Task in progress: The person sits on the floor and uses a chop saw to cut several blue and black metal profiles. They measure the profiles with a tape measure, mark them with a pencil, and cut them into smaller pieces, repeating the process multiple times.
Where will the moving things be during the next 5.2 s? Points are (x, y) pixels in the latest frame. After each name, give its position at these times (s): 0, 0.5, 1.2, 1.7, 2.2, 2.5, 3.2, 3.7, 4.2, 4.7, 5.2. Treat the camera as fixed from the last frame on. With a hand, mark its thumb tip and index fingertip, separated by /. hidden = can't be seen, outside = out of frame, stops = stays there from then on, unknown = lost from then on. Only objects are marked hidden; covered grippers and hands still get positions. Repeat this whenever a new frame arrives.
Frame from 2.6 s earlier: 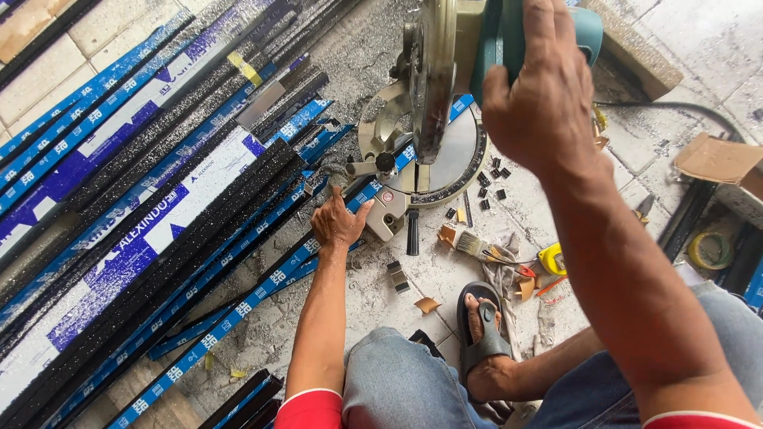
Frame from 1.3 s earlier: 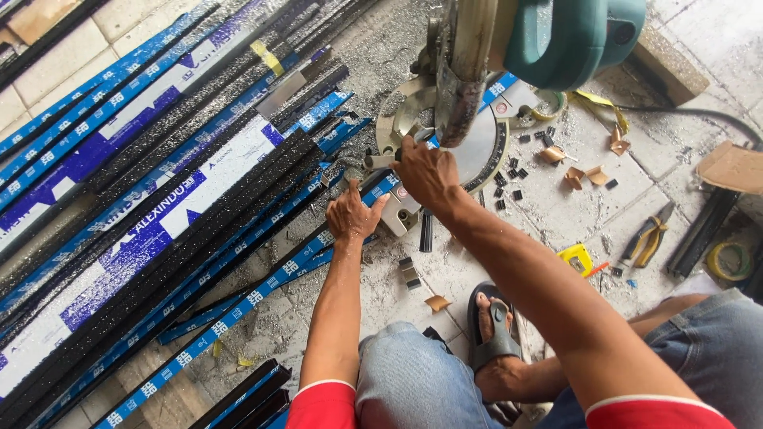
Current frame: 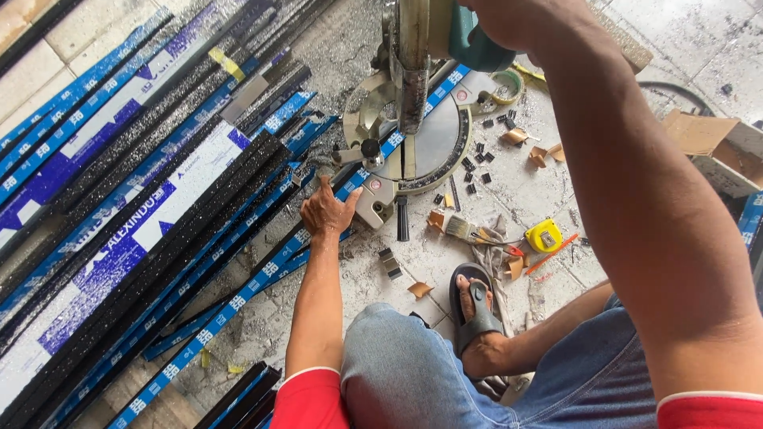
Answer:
teal chop saw: (439, 48) (450, 88) (451, 99) (447, 94) (448, 94) (447, 93) (442, 102) (442, 106) (444, 106) (439, 112) (457, 58)
long blue and black metal profile: (265, 274) (266, 273) (275, 263) (276, 262) (282, 258) (282, 259) (279, 263) (279, 263) (280, 262) (278, 265) (275, 267)
right hand: outside (453, 138)/(484, 64) (451, 164)/(479, 100) (448, 166)/(475, 102) (447, 170)/(473, 107) (446, 171)/(471, 112) (439, 183)/(460, 139) (439, 188)/(456, 148) (438, 189)/(455, 150) (435, 195)/(450, 163) (456, 108)/(488, 23)

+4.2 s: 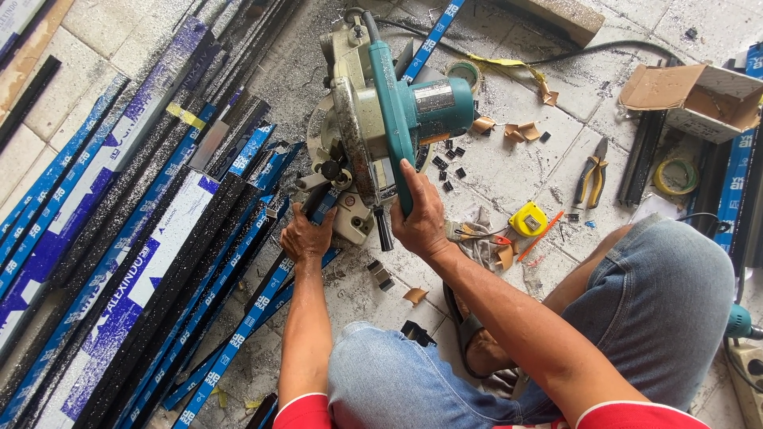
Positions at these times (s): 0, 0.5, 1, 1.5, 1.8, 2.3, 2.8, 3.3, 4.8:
teal chop saw: (390, 118) (388, 124) (377, 78) (378, 46) (376, 54) stops
long blue and black metal profile: (267, 296) (265, 299) (264, 301) (267, 293) (302, 227) (298, 242) (277, 270) (237, 329) (257, 346)
short blue and black metal profile: hidden hidden outside outside outside (455, 40) (511, 76) (503, 91) (503, 91)
black clamp knob: (330, 169) (330, 169) (330, 169) (330, 169) (330, 169) (330, 169) (330, 169) (322, 168) (290, 174)
left hand: (334, 210)/(304, 212) (333, 211)/(304, 213) (333, 207)/(300, 206) (325, 213)/(304, 209) (320, 221)/(301, 212) (306, 242)/(292, 247) (288, 253)/(281, 265) (287, 254)/(283, 267) (310, 270)/(304, 282)
right hand: (400, 200)/(403, 162) (400, 205)/(404, 174) (387, 126)/(387, 45) (381, 57)/outside (403, 107)/(407, 97) (419, 115)/(424, 112) (471, 169)/(496, 141) (330, 177)/(329, 171) (325, 263)/(324, 244)

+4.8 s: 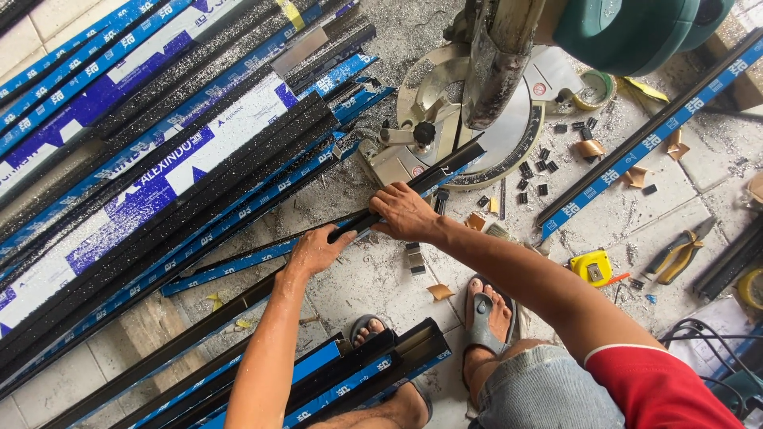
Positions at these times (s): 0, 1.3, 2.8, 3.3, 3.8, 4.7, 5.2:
long blue and black metal profile: (274, 284) (282, 257) (293, 267) (293, 258) (293, 263) (325, 252) (323, 254)
black clamp knob: (424, 133) (424, 133) (424, 133) (420, 146) (424, 159) (441, 171) (443, 171)
left hand: (352, 230)/(338, 237) (394, 189)/(370, 156) (406, 206)/(381, 191) (404, 203)/(380, 190) (402, 205)/(380, 189) (408, 211)/(379, 193) (408, 211)/(377, 193)
right hand: (370, 229)/(376, 209) (469, 183)/(498, 171) (503, 242)/(496, 214) (425, 195)/(430, 148) (442, 188)/(426, 162) (425, 175)/(438, 166) (426, 178)/(441, 170)

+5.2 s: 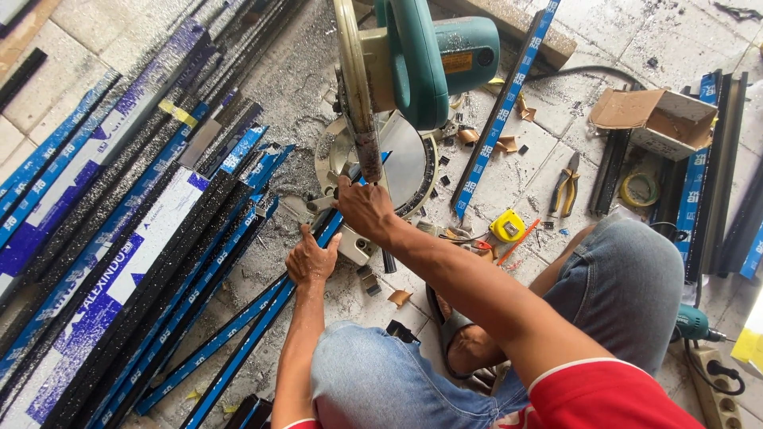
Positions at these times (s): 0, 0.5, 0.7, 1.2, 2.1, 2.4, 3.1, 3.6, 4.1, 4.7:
teal chop saw: (405, 69) (396, 79) (394, 86) (401, 129) (404, 130) (402, 130) (403, 128) (403, 133) (403, 137) (400, 142)
long blue and black metal profile: (278, 302) (271, 308) (270, 312) (267, 316) (279, 300) (278, 302) (277, 302) (275, 303) (275, 306) (268, 318)
right hand: (335, 202)/(346, 191) (384, 51)/(402, 50) (390, 79)/(404, 41) (408, 204)/(419, 142) (408, 210)/(419, 158) (408, 211)/(420, 157) (408, 210)/(420, 159) (408, 214)/(419, 165) (407, 220)/(417, 179) (409, 225)/(417, 189)

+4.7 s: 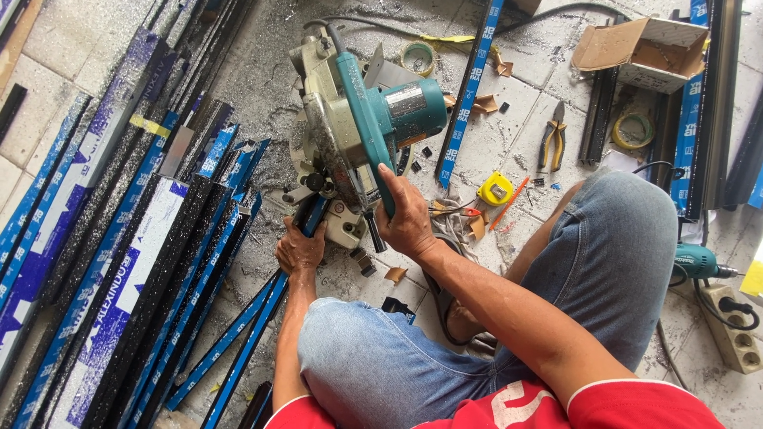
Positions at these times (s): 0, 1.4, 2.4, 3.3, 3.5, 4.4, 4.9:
teal chop saw: (364, 119) (334, 67) (339, 42) stops
long blue and black metal profile: (268, 310) (268, 306) (264, 306) (266, 299) (259, 311) (255, 317) (292, 285)
left hand: (322, 223)/(293, 224) (322, 223)/(291, 223) (321, 226)/(294, 225) (324, 221)/(296, 221) (323, 219)/(293, 217) (322, 226)/(291, 223) (333, 228)/(320, 242)
right hand: (385, 202)/(382, 165) (323, 51)/(337, 57) (367, 126)/(380, 122) outside (475, 29)/(475, 33) (369, 236)/(375, 235) (342, 234)/(326, 220)

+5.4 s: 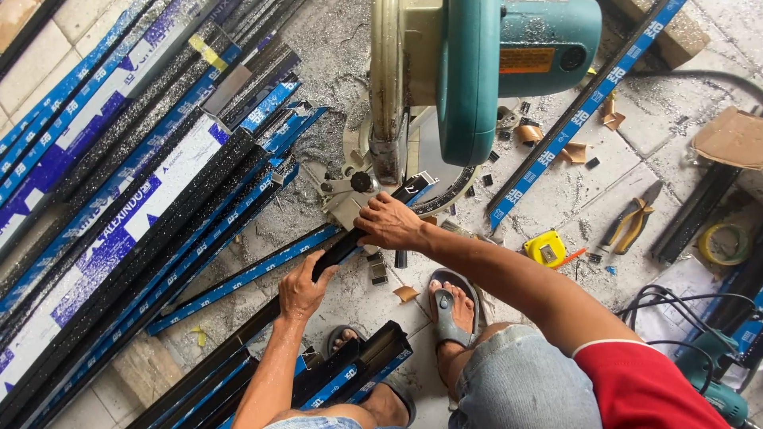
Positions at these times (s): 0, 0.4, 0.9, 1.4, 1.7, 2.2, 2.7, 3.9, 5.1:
long blue and black metal profile: (312, 274) (323, 263) (366, 228) (340, 243) (293, 278) (364, 264) (445, 324) stops
yellow tape measure: (545, 250) (545, 250) (545, 250) (545, 250) (545, 250) (545, 250) (535, 265) (346, 327) (350, 307)
left hand: (337, 267)/(324, 255) (334, 269)/(319, 264) (289, 296)/(275, 287) (304, 287)/(290, 270) (296, 272)/(295, 252) (303, 289)/(298, 260) (386, 311)/(381, 284) (359, 293)/(355, 303) (360, 277)/(332, 248)
right hand: (360, 246)/(360, 222) (405, 208)/(400, 191) (495, 118)/(485, 111) (459, 140)/(461, 122) (488, 206)/(494, 174) (567, 257)/(576, 243) (512, 277)/(544, 251) (443, 212)/(438, 218) (539, 106)/(534, 107)

